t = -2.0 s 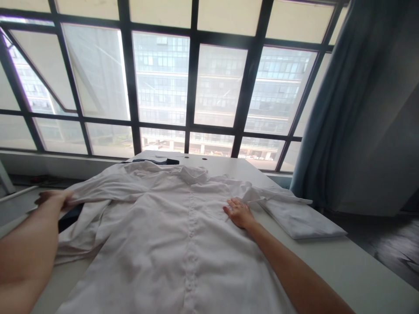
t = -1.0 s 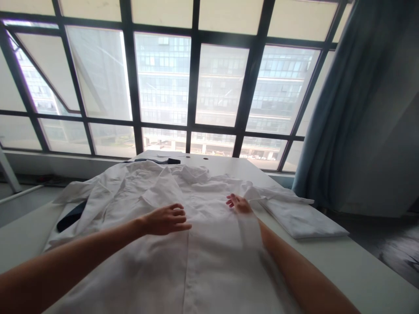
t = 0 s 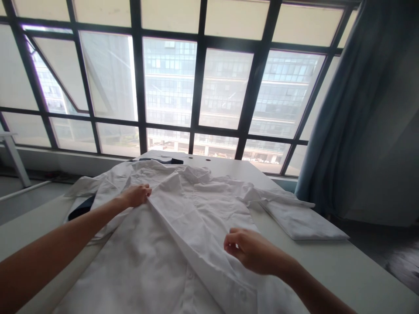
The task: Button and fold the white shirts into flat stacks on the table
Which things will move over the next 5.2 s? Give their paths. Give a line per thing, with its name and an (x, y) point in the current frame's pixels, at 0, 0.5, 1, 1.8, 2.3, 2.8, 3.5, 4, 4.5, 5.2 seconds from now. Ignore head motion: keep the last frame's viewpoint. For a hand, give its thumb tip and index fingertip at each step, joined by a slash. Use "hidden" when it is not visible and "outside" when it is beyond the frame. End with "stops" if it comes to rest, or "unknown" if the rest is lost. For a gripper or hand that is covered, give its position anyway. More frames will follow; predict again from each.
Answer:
white button-up shirt: (188, 242) (190, 238) (191, 240) (195, 224) (193, 224) (190, 231) (187, 238) (190, 229) stops
left hand: (146, 195)/(147, 197) (169, 195)/(169, 187) (198, 271)/(212, 238) (175, 177)/(171, 179) (175, 172)/(171, 175) unknown
right hand: (226, 249)/(223, 253) (204, 285)/(214, 237) (225, 263)/(219, 243) (229, 285)/(222, 274) (239, 279)/(231, 274) (238, 263)/(231, 250) unknown

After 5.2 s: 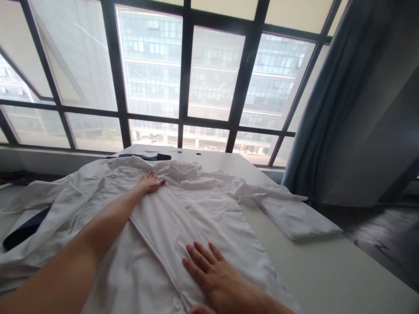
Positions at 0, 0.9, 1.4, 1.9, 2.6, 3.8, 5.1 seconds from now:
white button-up shirt: (179, 237) (172, 257) (174, 246) (175, 242) (176, 253) (175, 259) (178, 236)
left hand: (166, 179)/(158, 173) (143, 208)/(142, 197) (143, 208)/(143, 197) (143, 207)/(143, 198) (156, 250)/(155, 241) (127, 274)/(137, 250) (162, 194)/(161, 185)
right hand: outside/(181, 260) outside/(181, 263) (254, 180)/(254, 191) unknown

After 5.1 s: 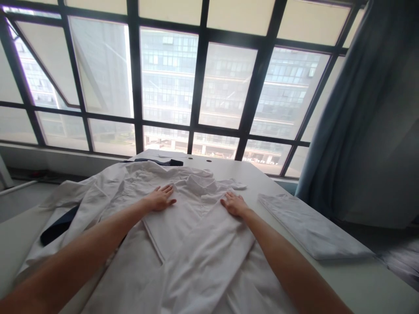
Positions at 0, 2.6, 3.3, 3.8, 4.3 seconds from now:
white button-up shirt: (192, 244) (223, 295) (206, 281) (208, 288) (206, 288)
left hand: (177, 200)/(176, 191) (217, 302)/(210, 295) (193, 277)/(198, 250) (201, 292)/(200, 250) (201, 293)/(200, 250)
right hand: (222, 200)/(225, 194) (273, 256)/(257, 240) (213, 286)/(208, 268) outside outside

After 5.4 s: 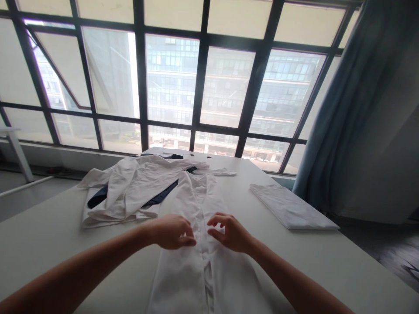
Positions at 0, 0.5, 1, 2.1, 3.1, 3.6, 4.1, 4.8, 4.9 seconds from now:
white button-up shirt: (202, 240) (200, 229) (201, 229) (203, 232) (199, 236) (200, 217) (201, 219) stops
left hand: (196, 243)/(196, 239) (191, 190)/(189, 183) (220, 199)/(219, 193) (190, 207)/(198, 203) unknown
right hand: (206, 232)/(205, 228) (191, 275)/(181, 239) (191, 274)/(182, 238) (205, 245)/(198, 232) (232, 217)/(233, 231) (222, 219)/(229, 227) (239, 243)/(239, 241) (217, 220)/(217, 206) (206, 229)/(207, 210)

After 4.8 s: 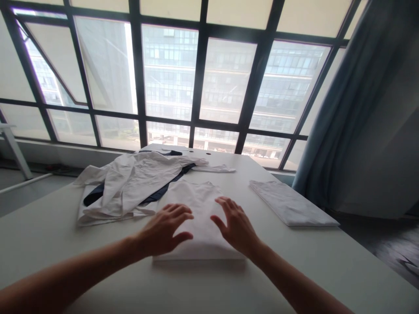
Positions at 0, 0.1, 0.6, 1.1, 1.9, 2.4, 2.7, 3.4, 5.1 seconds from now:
white button-up shirt: (199, 220) (198, 219) (198, 221) (199, 218) (199, 220) (199, 219) (195, 220) (205, 248) (243, 202)
left hand: (191, 236)/(191, 223) (193, 249)/(202, 224) (178, 200)/(175, 193) (178, 180)/(175, 174) (189, 191)/(191, 185) (191, 198)/(190, 189) (195, 224)/(198, 210) (200, 226)/(202, 220) (183, 211)/(182, 204)
right hand: (215, 218)/(215, 204) (203, 227)/(205, 208) (219, 204)/(222, 196) (219, 186)/(223, 177) (208, 191)/(210, 184) (210, 193)/(214, 187) (200, 213)/(203, 203) (209, 215)/(215, 206) (260, 167)/(265, 171)

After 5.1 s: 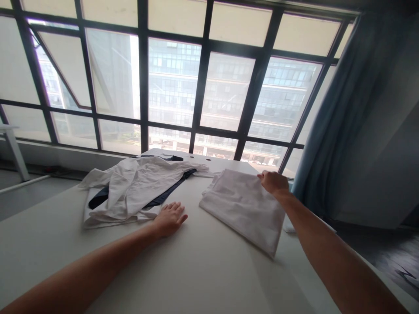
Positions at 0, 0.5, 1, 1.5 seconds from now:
white button-up shirt: (244, 208) (284, 208) (291, 210) (291, 210)
left hand: (186, 216)/(185, 209) (186, 217)/(185, 209) (173, 205)/(172, 199) (158, 192)/(153, 199)
right hand: (260, 175)/(264, 178) (282, 199)/(288, 202) unknown

